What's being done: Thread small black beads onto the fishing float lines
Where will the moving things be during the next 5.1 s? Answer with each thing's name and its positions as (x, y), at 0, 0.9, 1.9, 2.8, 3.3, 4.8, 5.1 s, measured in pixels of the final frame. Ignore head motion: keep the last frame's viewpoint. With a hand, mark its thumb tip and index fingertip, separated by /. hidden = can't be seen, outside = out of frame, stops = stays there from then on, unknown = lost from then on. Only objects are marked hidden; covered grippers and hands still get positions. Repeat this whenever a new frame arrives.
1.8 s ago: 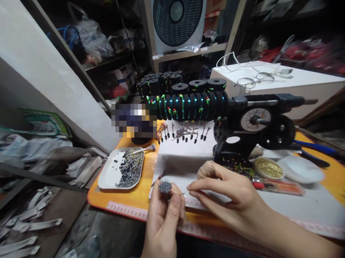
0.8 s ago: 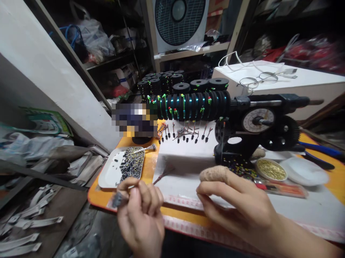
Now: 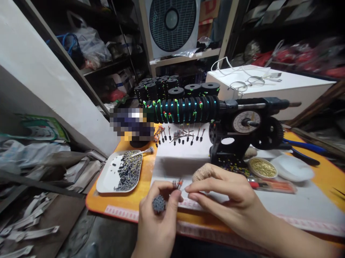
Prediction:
bundle of dark gray beads on wires: (158, 205) (154, 195) (162, 207) (169, 212) (159, 210) (157, 223) (150, 229)
bundle of orange beads on wires: (176, 184) (168, 184) (171, 193) (179, 197) (175, 197) (166, 205) (159, 208)
left hand: (173, 189)/(176, 192) (177, 185)/(177, 190) (176, 193)/(182, 207) (187, 198)/(188, 204) (183, 200)/(181, 210) (176, 201)/(177, 210) (170, 200)/(170, 212)
right hand: (194, 192)/(188, 195) (198, 200)/(191, 207) (199, 203)/(192, 210) (195, 199)/(195, 208) (195, 198)/(192, 206) (200, 197)/(194, 209) (198, 201)/(188, 204)

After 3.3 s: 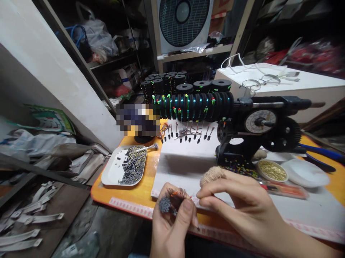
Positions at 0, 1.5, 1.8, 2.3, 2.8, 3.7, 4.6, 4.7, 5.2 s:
bundle of dark gray beads on wires: (165, 205) (162, 218) (156, 223) (163, 214) (162, 209) (167, 208) (165, 213) (167, 217) (146, 193)
bundle of orange beads on wires: (182, 193) (172, 201) (166, 203) (171, 200) (170, 197) (172, 196) (170, 199) (173, 203) (151, 180)
left hand: (190, 196)/(187, 207) (182, 197)/(183, 207) (177, 195)/(177, 208) (189, 197)/(189, 199) (196, 203)/(186, 207) (195, 205)/(190, 207) (184, 198)/(185, 209) (186, 199)/(189, 210) (159, 180)/(158, 175)
right hand: (203, 195)/(199, 204) (207, 195)/(201, 206) (205, 199)/(196, 201) (196, 221)/(193, 200) (205, 200)/(199, 208) (210, 197)/(199, 204) (209, 203)/(196, 204) (208, 203)/(195, 207) (213, 186)/(210, 195)

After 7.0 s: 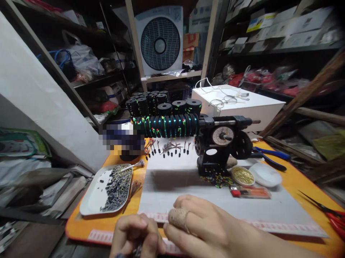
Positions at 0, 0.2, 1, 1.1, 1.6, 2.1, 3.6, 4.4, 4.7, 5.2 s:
bundle of dark gray beads on wires: hidden hidden (170, 211) (170, 211) (147, 228) (148, 236) (171, 214) (163, 209) (151, 210) (152, 210)
right hand: (173, 236)/(165, 233) (178, 223)/(170, 227) (177, 205)/(172, 211) (179, 204)/(174, 211) (180, 204)/(176, 214) (179, 209)/(175, 221) (180, 207)/(174, 211) (181, 206)/(175, 214) (180, 207)/(172, 215) (179, 210)/(174, 218)

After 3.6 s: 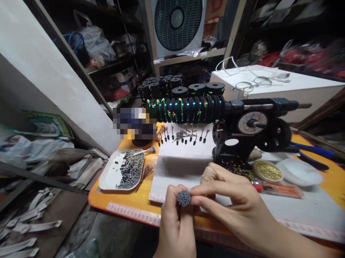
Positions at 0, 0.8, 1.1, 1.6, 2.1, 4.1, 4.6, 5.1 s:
bundle of dark gray beads on wires: (184, 199) (176, 193) (164, 193) (165, 192) (168, 194) hidden (128, 241) (140, 217)
left hand: (188, 195)/(190, 204) (184, 195)/(186, 199) (175, 194)/(175, 210) (174, 193)/(178, 208) (178, 197)/(178, 201) unknown

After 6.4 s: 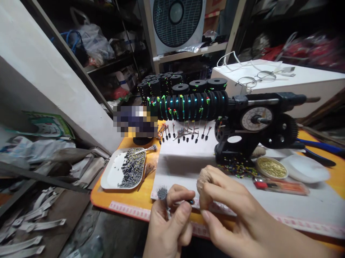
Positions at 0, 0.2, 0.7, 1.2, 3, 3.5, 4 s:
bundle of dark gray beads on wires: (162, 193) (163, 190) (162, 189) (161, 189) (160, 217) (152, 188) (183, 194)
small black float connector: (190, 202) (191, 204) (192, 204) (191, 203) (211, 156) (185, 207) hidden
left hand: (193, 204)/(193, 196) (192, 204)/(189, 197) (194, 203)/(188, 198) (194, 201)/(188, 196) (187, 201)/(178, 185) (167, 191)/(172, 193) (189, 196)/(191, 195)
right hand: (208, 209)/(217, 219) (210, 210)/(217, 220) (209, 210)/(216, 220) (210, 212)/(217, 220) (227, 165)/(205, 154) (198, 210)/(190, 218) (192, 196)/(189, 202)

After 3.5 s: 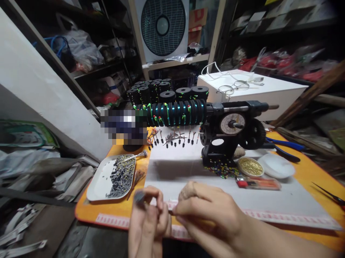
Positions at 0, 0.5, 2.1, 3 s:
bundle of dark gray beads on wires: (139, 196) (171, 200) (168, 212) (162, 210)
left hand: (154, 198)/(160, 199) (176, 201)/(179, 199) (168, 206)/(173, 213) (176, 202)/(177, 202)
right hand: (183, 214)/(176, 223) (178, 201)/(175, 207) (181, 211)/(170, 208) (188, 186)/(191, 200)

